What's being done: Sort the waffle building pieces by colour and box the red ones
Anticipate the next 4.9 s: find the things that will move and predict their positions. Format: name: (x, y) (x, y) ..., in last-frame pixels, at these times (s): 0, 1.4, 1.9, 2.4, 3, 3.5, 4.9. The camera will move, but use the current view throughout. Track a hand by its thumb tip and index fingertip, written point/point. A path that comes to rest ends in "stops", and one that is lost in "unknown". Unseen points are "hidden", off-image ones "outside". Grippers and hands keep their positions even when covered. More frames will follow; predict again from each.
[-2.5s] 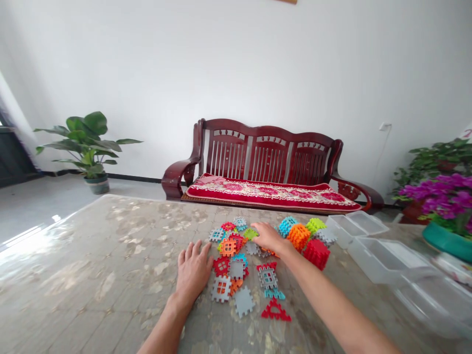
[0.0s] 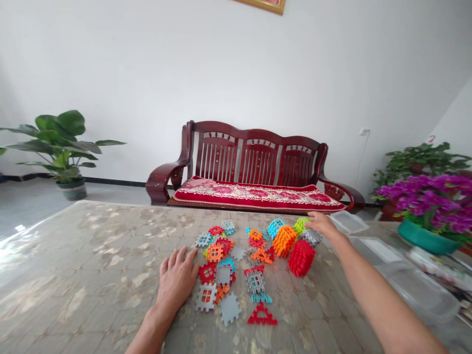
grey window waffle piece: (256, 282) (253, 284) (256, 275) (253, 259) hidden hidden hidden
solid grey waffle piece: (223, 274) (227, 259) (231, 259) hidden hidden hidden (219, 267)
solid grey waffle piece: (230, 309) (230, 309) (235, 306) (245, 296) (250, 287) stops
grey window waffle piece: (206, 296) (219, 279) (225, 279) (232, 278) stops
red triangle waffle piece: (262, 316) (262, 316) (263, 305) (264, 294) hidden hidden (265, 295)
blue triangle waffle piece: (261, 298) (261, 298) (259, 285) (257, 273) (258, 270) hidden hidden
left hand: (193, 264)/(195, 251) (222, 294)/(216, 254) (228, 294)/(223, 257) (236, 311)/(233, 262) (223, 267)/(224, 247) (216, 265)/(215, 258) (216, 247)/(214, 244)
right hand: (303, 225)/(306, 215) (247, 266)/(249, 245) (255, 290)/(255, 261) (262, 255)/(259, 245) (253, 272)/(253, 254) (250, 276)/(247, 260) (258, 269)/(252, 259)

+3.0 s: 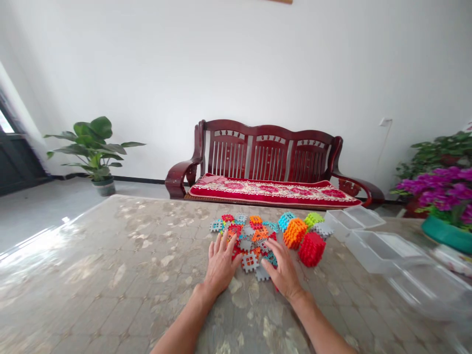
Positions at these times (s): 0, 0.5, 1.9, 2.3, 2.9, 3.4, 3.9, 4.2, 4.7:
lime green window waffle piece: hidden hidden (232, 229) (241, 249) (240, 247) (249, 235) (262, 244) stops
orange window waffle piece: (227, 239) (223, 239) hidden hidden (220, 250) stops
left hand: (237, 254)/(237, 237) (230, 252)/(229, 246) (230, 236)/(228, 234) (226, 253)/(237, 245) (211, 253)/(215, 247) (213, 254)/(219, 250) stops
right hand: (265, 259)/(265, 244) (262, 263)/(259, 249) (270, 258)/(264, 248) (271, 257)/(266, 248) (245, 254)/(241, 250) (254, 244)/(252, 242) (267, 253)/(263, 241) (266, 254)/(262, 238) (267, 252)/(259, 234)

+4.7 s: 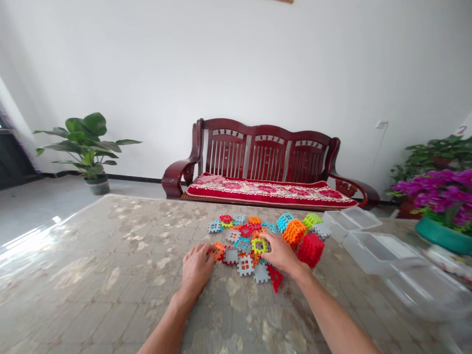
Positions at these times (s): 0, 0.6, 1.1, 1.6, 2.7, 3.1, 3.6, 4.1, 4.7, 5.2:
lime green window waffle piece: (259, 246) (318, 209) (315, 213) (313, 217) stops
grey lattice waffle piece: hidden hidden hidden hidden hidden (267, 237) (267, 240) (263, 243) (257, 239) (257, 237)
solid grey waffle piece: (262, 272) (262, 272) (262, 272) (262, 272) (262, 272) (258, 268) (254, 263) (250, 261) stops
left hand: (211, 255)/(216, 251) (211, 253)/(216, 251) (211, 253)/(216, 251) (211, 253)/(216, 251) (226, 264)/(227, 246) (281, 333)/(289, 302) (256, 286)/(261, 274) (196, 242)/(201, 236) (197, 248)/(201, 242) (199, 247)/(202, 243)
right hand: (266, 253)/(258, 235) (319, 217)/(316, 203) (317, 219)/(314, 207) (315, 213)/(311, 203) (253, 243)/(247, 239) (272, 238)/(272, 231) (272, 240)/(271, 233) (263, 248)/(265, 235) (256, 245)/(262, 229) (256, 242)/(261, 226)

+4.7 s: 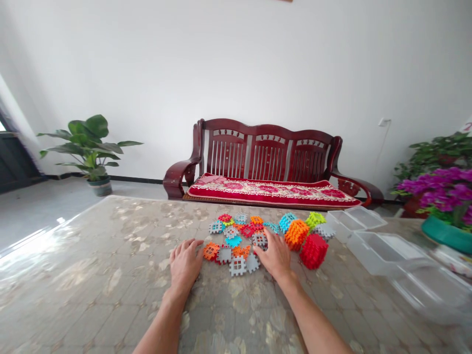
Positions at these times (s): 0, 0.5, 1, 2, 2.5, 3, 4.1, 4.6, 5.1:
grey lattice waffle piece: (259, 240) (259, 238) (259, 238) (325, 230) stops
grey window waffle piece: (269, 247) (269, 247) (269, 247) (269, 247) (269, 247) (269, 247) (271, 244) (271, 247) (274, 234)
right hand: (259, 247)/(265, 230) (259, 243)/(264, 227) (260, 243)/(263, 225) (329, 228)/(336, 217) (264, 262)/(257, 252) (257, 271)/(249, 251) (279, 241)/(273, 238) (269, 255)/(273, 238) (278, 243)/(280, 225)

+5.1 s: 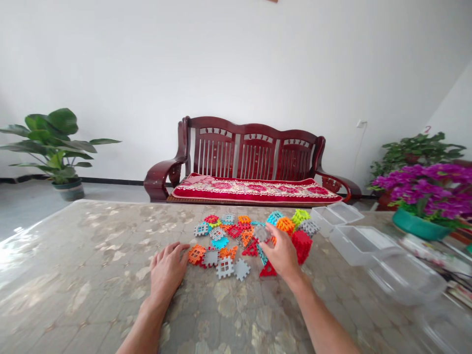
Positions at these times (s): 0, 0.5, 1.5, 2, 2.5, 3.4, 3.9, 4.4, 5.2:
grey window waffle piece: (260, 233) (315, 221) (309, 227) (309, 227) (309, 227) (309, 227) hidden hidden hidden
solid grey waffle piece: (211, 257) (211, 257) (211, 257) (211, 255) (253, 243) (261, 235) (309, 224) stops
right hand: (265, 242)/(266, 224) (314, 226)/(320, 214) (244, 266)/(238, 249) (214, 263)/(210, 258) (259, 238)/(255, 234) (262, 241)/(263, 224) (310, 223)/(317, 210) (270, 245)/(266, 235) (248, 272)/(244, 249)

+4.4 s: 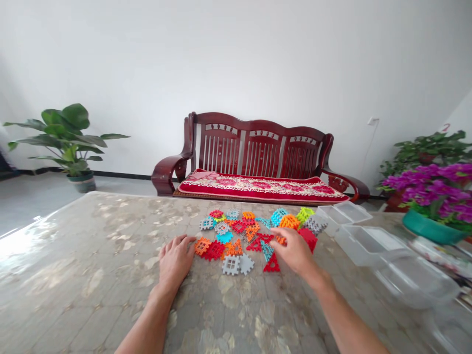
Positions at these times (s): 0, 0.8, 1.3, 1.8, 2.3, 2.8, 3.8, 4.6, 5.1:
solid grey waffle piece: (246, 264) (248, 260) (254, 250) (257, 245) (257, 245) (312, 214) (318, 219) stops
grey window waffle piece: (232, 265) (232, 265) (232, 265) (232, 265) (232, 265) (232, 265) (232, 265) (249, 246) (259, 246)
right hand: (275, 241)/(271, 231) (252, 267)/(249, 244) (259, 254)/(263, 234) (261, 253)/(264, 233) (257, 252)/(262, 233) (311, 218)/(326, 202) (245, 258)/(243, 248) (252, 254)/(253, 233) (261, 253)/(261, 236)

